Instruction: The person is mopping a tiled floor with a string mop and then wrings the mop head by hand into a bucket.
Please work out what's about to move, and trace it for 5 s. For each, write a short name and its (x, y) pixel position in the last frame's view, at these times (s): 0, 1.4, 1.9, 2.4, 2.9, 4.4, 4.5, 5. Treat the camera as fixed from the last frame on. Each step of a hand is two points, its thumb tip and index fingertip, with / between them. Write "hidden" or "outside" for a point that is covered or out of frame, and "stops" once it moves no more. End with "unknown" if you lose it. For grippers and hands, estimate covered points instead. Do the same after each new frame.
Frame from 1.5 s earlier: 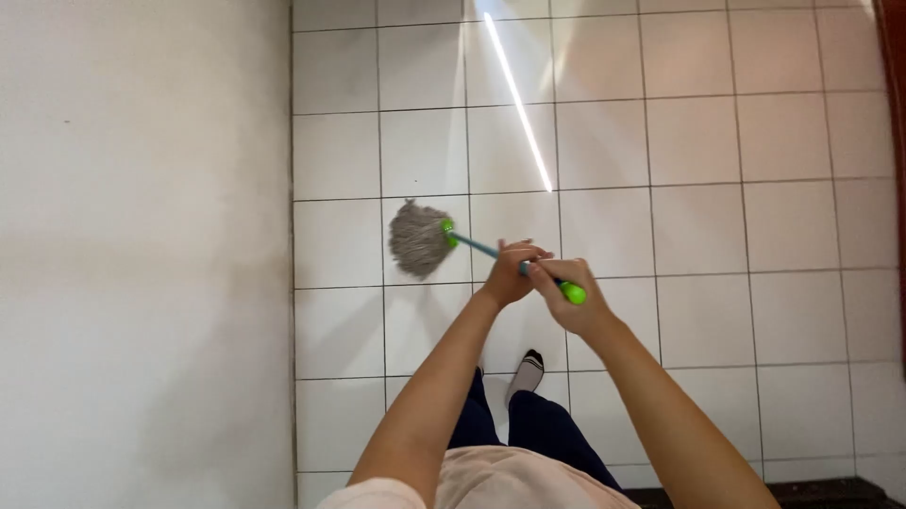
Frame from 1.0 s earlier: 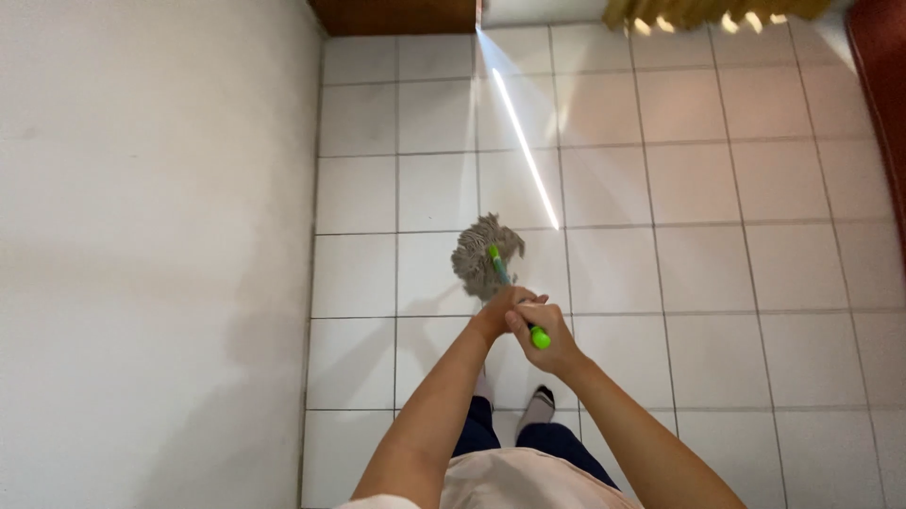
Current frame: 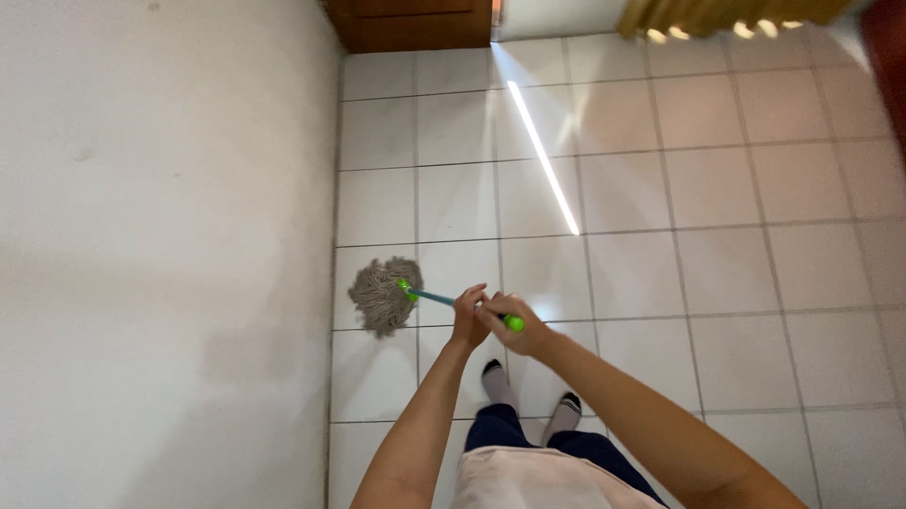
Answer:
string mop with blue handle: (429, 296) (402, 325) (484, 366) (623, 434) (516, 462) (570, 485) (559, 489) (426, 490)
left hand: (501, 303)/(488, 309) (452, 343)/(444, 347) (535, 379)/(521, 385) (644, 447)/(632, 459) (563, 474)/(548, 480) (582, 505)/(565, 500) outside/(558, 508) outside/(459, 504)
right hand: (479, 311)/(491, 328) (433, 352)/(452, 366) (532, 403)/(544, 422) (653, 487)/outside outside outside outside outside

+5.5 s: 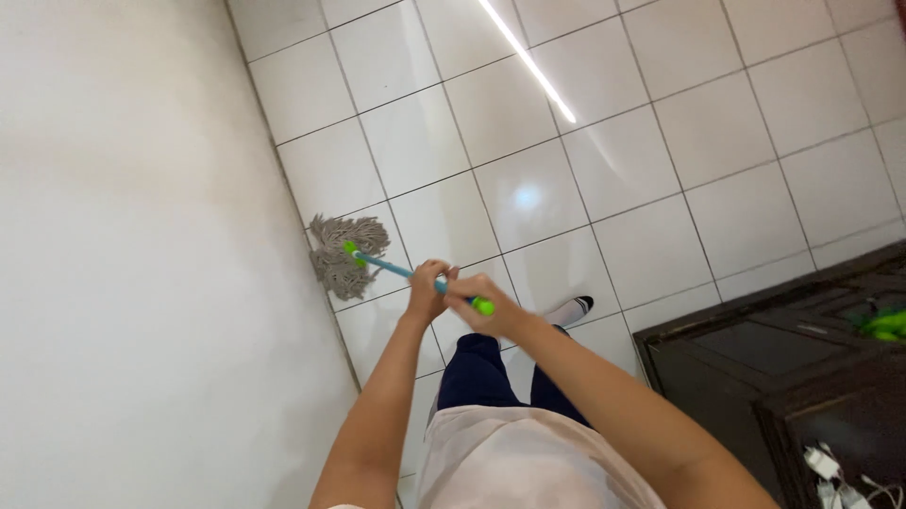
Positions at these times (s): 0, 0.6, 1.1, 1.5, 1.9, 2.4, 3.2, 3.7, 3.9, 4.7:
string mop with blue handle: (394, 269) (588, 206) (492, 218) (353, 247) (435, 224) (722, 169) (735, 181) outside outside (852, 59)
left hand: (457, 270)/(449, 279) (607, 244)/(589, 243) (538, 255)/(525, 251) (412, 266)/(399, 272) (499, 248)/(485, 249) (728, 221)/(715, 218) (739, 215)/(726, 218) outside/(889, 150) outside/(897, 124) (846, 101)/(833, 107)
right hand: (446, 299)/(463, 311) (577, 247)/(592, 266) (523, 248)/(548, 272) (391, 281)/(410, 293) (491, 250)/(507, 267) (773, 199)/(785, 224) (862, 178)/(874, 203) outside outside outside

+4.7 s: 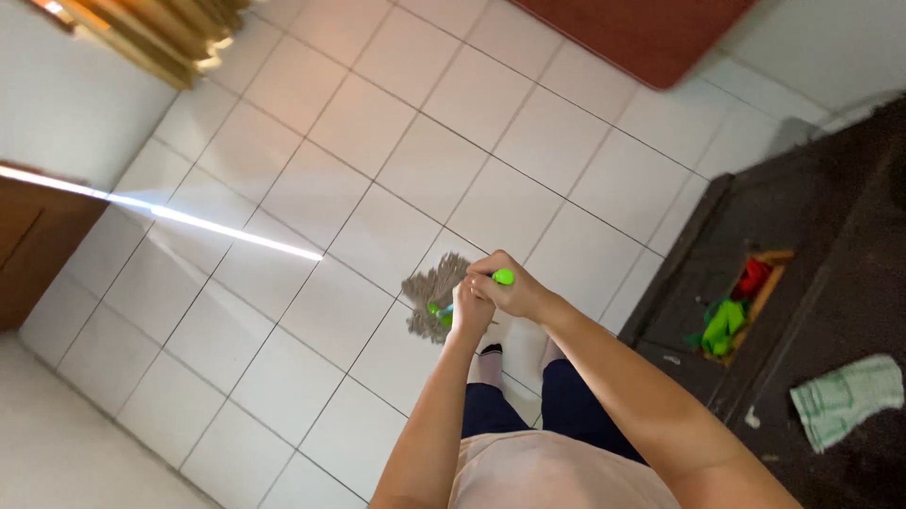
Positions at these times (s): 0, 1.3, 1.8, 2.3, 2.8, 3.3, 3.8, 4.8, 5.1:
string mop with blue handle: (447, 308) (582, 175) (498, 300) (529, 256) (658, 47) (686, 21) (588, 135) outside outside
left hand: (494, 290)/(491, 294) (606, 184)/(600, 208) (530, 286)/(528, 286) (559, 229)/(549, 222) (672, 63)/(668, 85) (688, 61)/(676, 87) (605, 136)/(603, 162) (703, 18)/(686, 37) (738, 37)/(713, 49)
right hand: (470, 279)/(493, 294) (625, 193)/(658, 202) (530, 293)/(564, 293) (579, 224)/(602, 227) (704, 37)/(732, 48) (746, 9)/(774, 18) (662, 103)/(687, 104) outside outside/(787, 2)

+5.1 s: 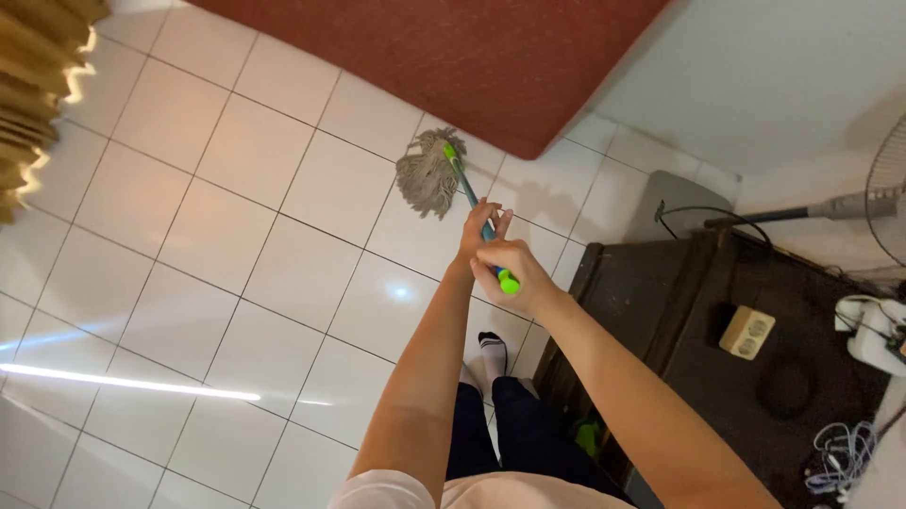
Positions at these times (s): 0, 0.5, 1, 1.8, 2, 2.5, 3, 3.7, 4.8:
string mop with blue handle: (470, 195) (579, 235) (586, 280) (530, 248) (601, 256) (676, 245) (577, 191) (629, 248) (619, 213)
left hand: (517, 216)/(497, 227) (611, 275)/(586, 276) (606, 311)/(580, 321) (569, 281)/(555, 275) (626, 299)/(613, 289) (664, 300)/(651, 294) (581, 240)/(579, 236) (620, 283)/(601, 271) (585, 276)/(580, 247)
right hand: (476, 260)/(498, 278) (610, 295)/(627, 327) (619, 349)/(633, 389) (577, 292)/(576, 315) (672, 303)/(671, 331) (758, 291)/(738, 330) (638, 215)/(632, 249) (722, 321)/(689, 342) (572, 298)/(579, 292)

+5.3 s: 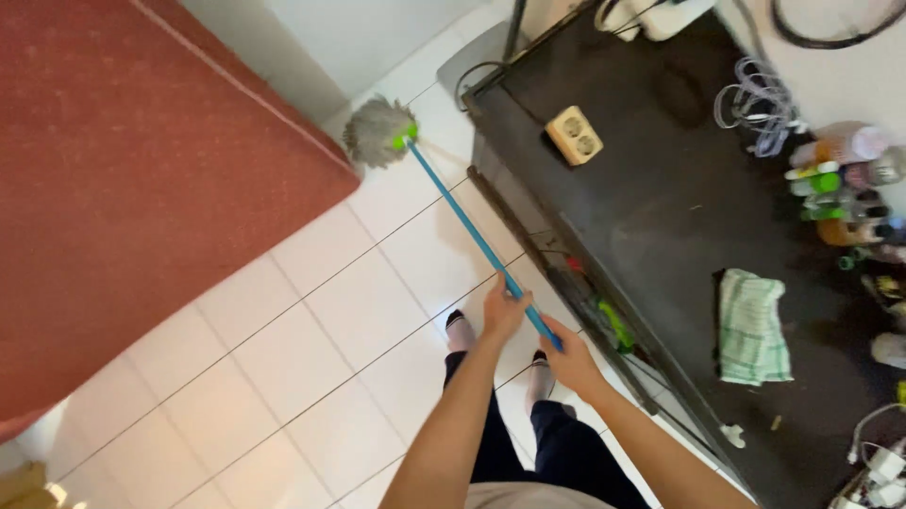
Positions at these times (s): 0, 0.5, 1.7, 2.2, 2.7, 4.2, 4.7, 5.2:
string mop with blue handle: (463, 219) (492, 243) (505, 275) (477, 341) (463, 343) (444, 355) (463, 416) (478, 408)
left hand: (531, 293)/(501, 274) (536, 313)/(508, 296) (543, 325)/(537, 326) (523, 457)/(513, 438) (511, 478)/(498, 456) (500, 443)/(487, 428) outside (530, 484)/(514, 465)
right hand: (539, 334)/(535, 315) (541, 362)/(534, 341) (554, 363)/(547, 351) (488, 398)/(495, 365) (483, 402)/(480, 375) (467, 402)/(463, 367) (499, 493)/(488, 454) (503, 445)/(490, 412)

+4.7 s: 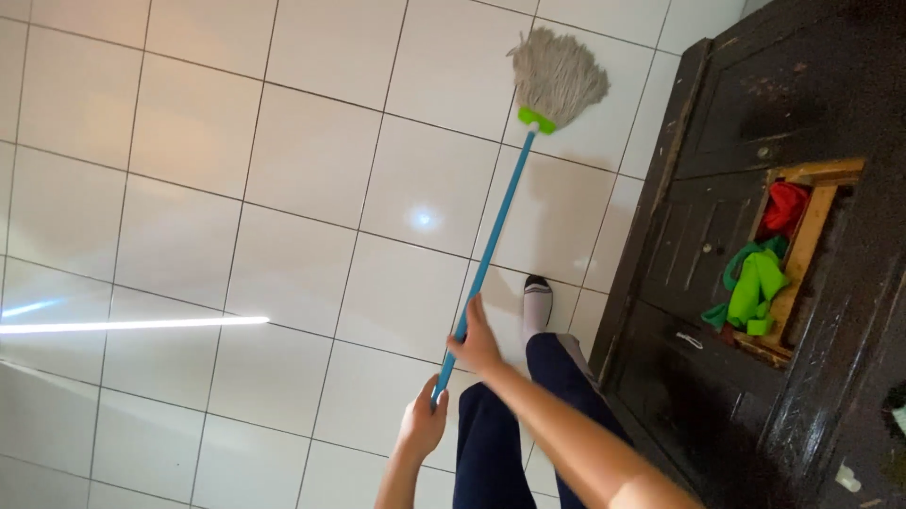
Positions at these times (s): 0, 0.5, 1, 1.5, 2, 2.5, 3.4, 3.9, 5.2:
string mop with blue handle: (495, 233) (518, 241) (562, 268) (602, 299) (628, 314) outside outside (512, 382) (765, 368)
left hand: (443, 392)/(438, 376) (503, 352)/(497, 324) (555, 390)/(541, 358) (595, 436)/(579, 401) (612, 373)/(600, 356) (604, 480)/(613, 487) outside (560, 389)/(555, 367) (744, 403)/(708, 396)
right hand: (448, 335)/(472, 294) (497, 301)/(513, 262) (534, 326)/(551, 288) (560, 361)/(579, 323) (617, 382)/(604, 360) outside outside outside outside

